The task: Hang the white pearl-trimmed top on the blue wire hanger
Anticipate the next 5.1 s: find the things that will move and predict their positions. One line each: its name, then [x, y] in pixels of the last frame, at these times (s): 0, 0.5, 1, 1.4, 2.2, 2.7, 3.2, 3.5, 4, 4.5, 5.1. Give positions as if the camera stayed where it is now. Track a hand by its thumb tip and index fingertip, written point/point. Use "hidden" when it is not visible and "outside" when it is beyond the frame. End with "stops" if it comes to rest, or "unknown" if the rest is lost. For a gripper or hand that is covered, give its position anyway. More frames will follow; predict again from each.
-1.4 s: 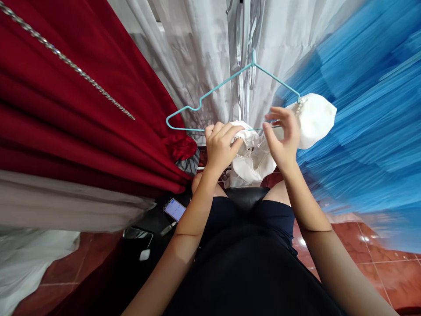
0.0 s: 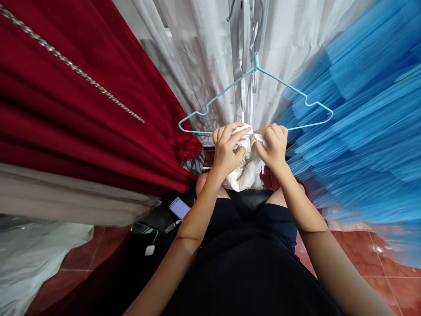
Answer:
white pearl-trimmed top: [245, 164] [232, 170] [227, 162] [240, 164] [260, 158] [255, 161] [254, 158] [257, 159] [251, 163] [244, 160] [238, 158]
left hand: [240, 144]/[250, 131] [195, 150]/[187, 148] [199, 97]/[182, 87] [244, 131]/[249, 133] [247, 134]/[251, 139] [244, 132]/[247, 137] [243, 131]/[246, 137] [245, 131]/[248, 138] [245, 133]/[248, 135] [217, 131]/[214, 118] [158, 116]/[164, 112]
right hand: [258, 138]/[255, 134] [260, 137]/[256, 134] [258, 139]/[254, 137] [261, 136]/[260, 136] [357, 114]/[371, 103] [321, 99]/[331, 89] [303, 112]/[311, 113] [313, 105]/[309, 110] [248, 131]/[248, 130] [244, 132]/[251, 140] [241, 133]/[246, 138]

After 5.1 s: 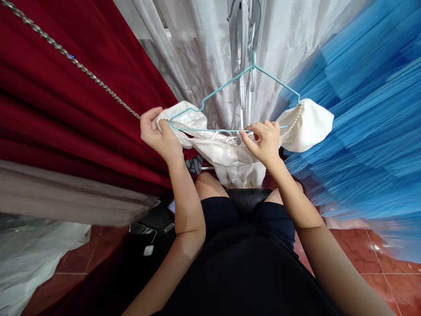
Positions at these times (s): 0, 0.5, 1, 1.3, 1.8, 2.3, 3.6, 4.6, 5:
white pearl-trimmed top: [237, 156] [250, 162] [258, 159] [257, 161] [263, 159] [256, 164] [225, 158] [251, 160] [253, 157]
left hand: [159, 114]/[165, 111] [232, 134]/[238, 128] [234, 136]/[240, 133] [230, 138]/[240, 133] [232, 138]/[243, 133] [236, 137]/[247, 132] [205, 100]/[193, 85] [244, 131]/[249, 136] [243, 133]/[247, 139]

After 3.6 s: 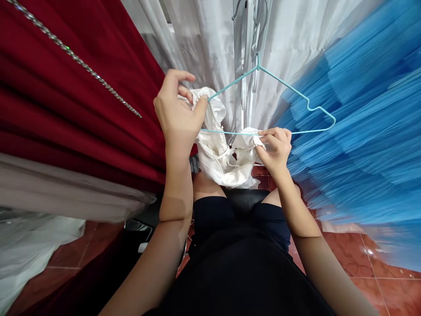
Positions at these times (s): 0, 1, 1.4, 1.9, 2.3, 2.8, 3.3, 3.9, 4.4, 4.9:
blue wire hanger: [257, 102] [256, 102] [254, 103] [254, 101] [254, 99] [253, 100] stops
white pearl-trimmed top: [224, 158] [250, 162] [252, 159] [249, 161] [244, 160] [241, 156] [236, 156] [249, 167] [254, 159] [261, 161]
left hand: [206, 99]/[194, 84] [244, 132]/[249, 137] [242, 134]/[247, 140] [244, 131]/[249, 134] [243, 131]/[248, 131] [200, 117]/[204, 104] [165, 117]/[170, 116] [237, 139]/[246, 132] [238, 137]/[247, 133] [239, 135]/[248, 133]
right hand: [256, 140]/[258, 144] [322, 145]/[333, 130] [342, 115]/[352, 90] [275, 112]/[269, 104] [247, 131]/[248, 136] [247, 131]/[251, 139] [245, 131]/[251, 140] [248, 132]/[247, 139] [291, 114]/[296, 101] [336, 114]/[329, 113]

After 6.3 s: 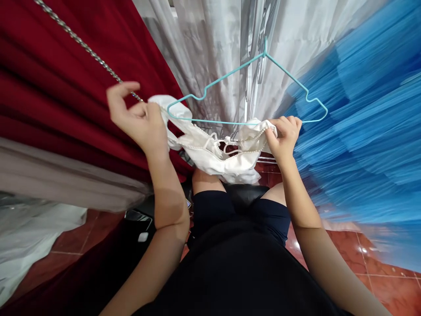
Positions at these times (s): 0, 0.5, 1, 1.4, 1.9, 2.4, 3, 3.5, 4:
white pearl-trimmed top: [220, 157] [239, 158] [252, 160] [256, 152] [248, 156] [240, 151] [244, 150] [259, 150] [262, 151]
left hand: [153, 108]/[141, 87] [243, 121]/[252, 112] [247, 128]/[258, 130] [247, 130]/[258, 132] [247, 128]/[255, 131] [203, 102]/[200, 91] [201, 132]/[199, 132] [244, 132]/[253, 128] [244, 129]/[253, 129]
right hand: [265, 123]/[264, 127] [272, 125]/[266, 134] [315, 134]/[322, 132] [347, 95]/[354, 99] [256, 117]/[257, 123] [247, 120]/[257, 134] [244, 120]/[251, 129] [278, 126]/[273, 119] [318, 103]/[312, 96]

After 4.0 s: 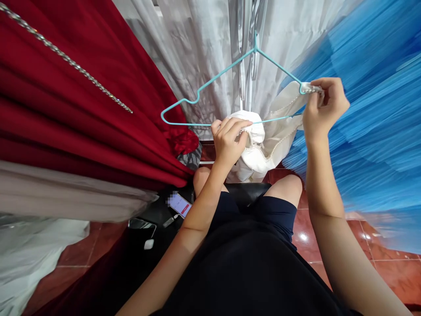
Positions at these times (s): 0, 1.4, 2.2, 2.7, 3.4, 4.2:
white pearl-trimmed top: [262, 149] [242, 154] [221, 159] [219, 159] [231, 156] [244, 154]
left hand: [242, 129]/[252, 128] [229, 143]/[227, 129] [167, 97]/[169, 87] [161, 103]/[168, 92] [225, 109]/[228, 105] [247, 127]/[255, 128]
right hand: [316, 96]/[308, 89] [257, 128]/[256, 125] [263, 131]/[262, 131] [257, 135]/[255, 135] [260, 137]/[262, 138] [270, 144]/[272, 141]

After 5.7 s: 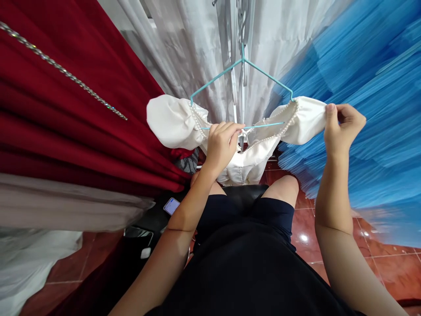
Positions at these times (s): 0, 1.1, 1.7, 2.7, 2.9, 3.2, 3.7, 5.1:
white pearl-trimmed top: [244, 158] hidden [236, 153] [258, 151] [260, 156] [249, 159] [232, 160] [250, 154]
right hand: [329, 105]/[323, 115] [236, 127]/[240, 131] [232, 126]/[237, 130] [330, 108]/[326, 101] [319, 129]/[316, 125] [269, 133]/[264, 131] [252, 129]/[250, 131] [323, 131]/[326, 127]

